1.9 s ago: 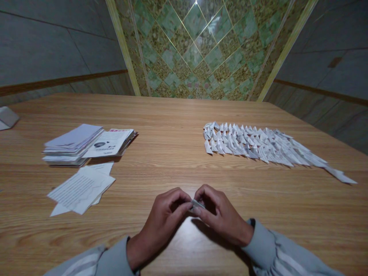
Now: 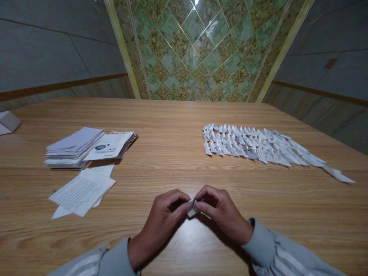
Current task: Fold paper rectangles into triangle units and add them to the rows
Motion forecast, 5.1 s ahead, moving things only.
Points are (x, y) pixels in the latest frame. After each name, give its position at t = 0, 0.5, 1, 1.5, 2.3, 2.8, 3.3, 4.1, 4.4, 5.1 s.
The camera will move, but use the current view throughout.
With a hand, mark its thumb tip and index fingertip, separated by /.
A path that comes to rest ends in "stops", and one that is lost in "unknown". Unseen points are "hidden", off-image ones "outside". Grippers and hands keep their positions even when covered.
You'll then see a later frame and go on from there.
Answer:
folded white paper boat: (193, 209) (191, 211) (191, 208) (189, 193) (189, 198) (191, 195) (192, 199) (193, 200) (192, 195) (190, 192)
left hand: (193, 203)/(193, 210) (191, 199)/(190, 210) (190, 199)/(190, 209) (175, 182)/(175, 188) (177, 185)/(176, 191) (177, 186)/(177, 192) (193, 198)/(180, 189) (192, 201)/(187, 193) (191, 194)/(184, 186) (189, 191)/(182, 183)
right hand: (194, 204)/(195, 205) (193, 204)/(195, 210) (194, 199)/(194, 207) (205, 188)/(203, 193) (195, 208)/(192, 206) (197, 200)/(198, 204) (195, 200)/(199, 198) (193, 205)/(196, 200) (195, 198)/(197, 200) (201, 192)/(201, 195)

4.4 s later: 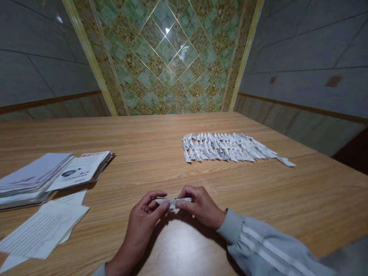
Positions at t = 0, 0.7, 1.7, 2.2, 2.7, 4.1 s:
folded white paper boat: (173, 202) (170, 200) (243, 156) (268, 161) (288, 165) hidden
right hand: (176, 204)/(178, 206) (180, 198)/(182, 201) (249, 153)/(251, 159) unknown

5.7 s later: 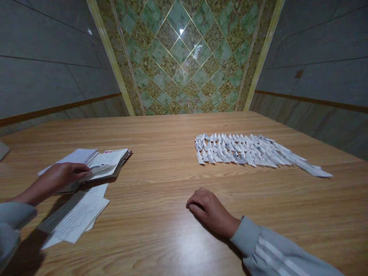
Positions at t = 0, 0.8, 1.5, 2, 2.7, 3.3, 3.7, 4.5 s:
printed paper rectangle with round dark picture: hidden (190, 198) (200, 203) (201, 203) (200, 202) stops
right hand: (190, 206)/(187, 210) (202, 211)/(193, 198) (206, 201)/(212, 211) (209, 200)/(216, 206) (209, 199)/(214, 204) (209, 201)/(204, 195) (204, 215)/(202, 220) (202, 211)/(202, 213)

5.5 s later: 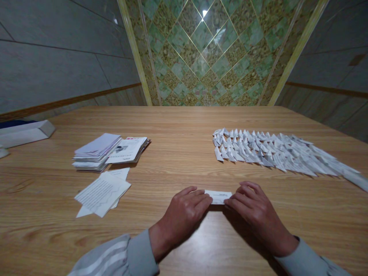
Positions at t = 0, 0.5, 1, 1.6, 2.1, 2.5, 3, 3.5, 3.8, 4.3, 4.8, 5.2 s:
printed paper rectangle with round dark picture: (217, 197) (211, 185) (217, 205) (220, 197) (217, 204) (214, 206) (212, 199) stops
left hand: (209, 204)/(213, 202) (199, 193)/(203, 190) (210, 213)/(217, 211) (202, 208)/(210, 206) (210, 221)/(219, 219) (203, 213)/(212, 210) (203, 205)/(206, 201) (204, 202)/(210, 199) (202, 200)/(209, 201) (201, 203)/(209, 202) (203, 205)/(209, 203) (202, 209)/(208, 206)
right hand: (230, 202)/(227, 206) (245, 189)/(241, 190) (220, 212)/(217, 211) (233, 202)/(224, 197) (221, 214)/(217, 210) (225, 206)/(225, 212) (219, 207)/(225, 214) (216, 202)/(224, 209) (218, 198)/(223, 207) (218, 197)/(222, 205) (218, 197)/(223, 202) (218, 198)/(221, 196)

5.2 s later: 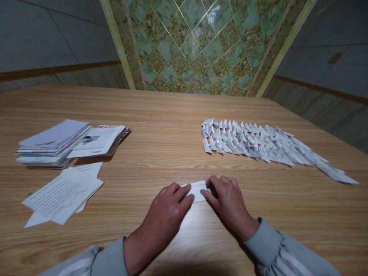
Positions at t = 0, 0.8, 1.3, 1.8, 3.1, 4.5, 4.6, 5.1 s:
printed paper rectangle with round dark picture: (196, 192) (196, 192) (195, 191) (195, 190) (197, 190) (198, 188) (198, 188) (200, 185)
left hand: (187, 204)/(193, 200) (187, 213)/(201, 200) (186, 214)/(197, 200) (178, 217)/(188, 204) (190, 206)/(192, 207) (191, 196)/(187, 199) (191, 196)/(187, 198) (195, 198)/(195, 199)
right hand: (204, 191)/(207, 190) (209, 193)/(206, 181) (204, 196)/(200, 185) (208, 192)/(207, 179) (201, 209)/(201, 199) (202, 198)/(207, 201) stops

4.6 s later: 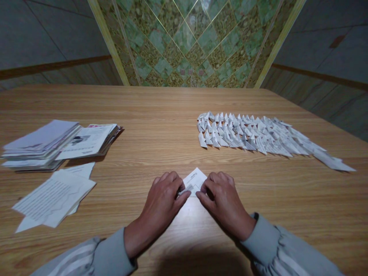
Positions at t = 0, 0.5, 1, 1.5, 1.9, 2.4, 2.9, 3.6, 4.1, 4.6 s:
printed paper rectangle with round dark picture: (194, 183) (196, 181) (193, 182) (194, 197) (193, 196) (192, 195) (191, 193) (191, 193) (191, 195) (189, 199)
left hand: (187, 192)/(182, 194) (190, 194)/(190, 195) (190, 194)/(190, 196) (189, 216)/(193, 212) (190, 222)/(198, 212) (192, 223)/(203, 210) (191, 223)/(202, 211) (199, 255)/(205, 211) (198, 262)/(204, 209) (196, 260)/(203, 210)
right hand: (198, 193)/(203, 196) (200, 193)/(203, 195) (198, 195)/(198, 190) (201, 208)/(201, 205) (198, 199)/(201, 194) (197, 194)/(202, 193) (198, 191)/(201, 175) (202, 191)/(199, 174) (204, 188)/(202, 186) (197, 197)/(194, 194)

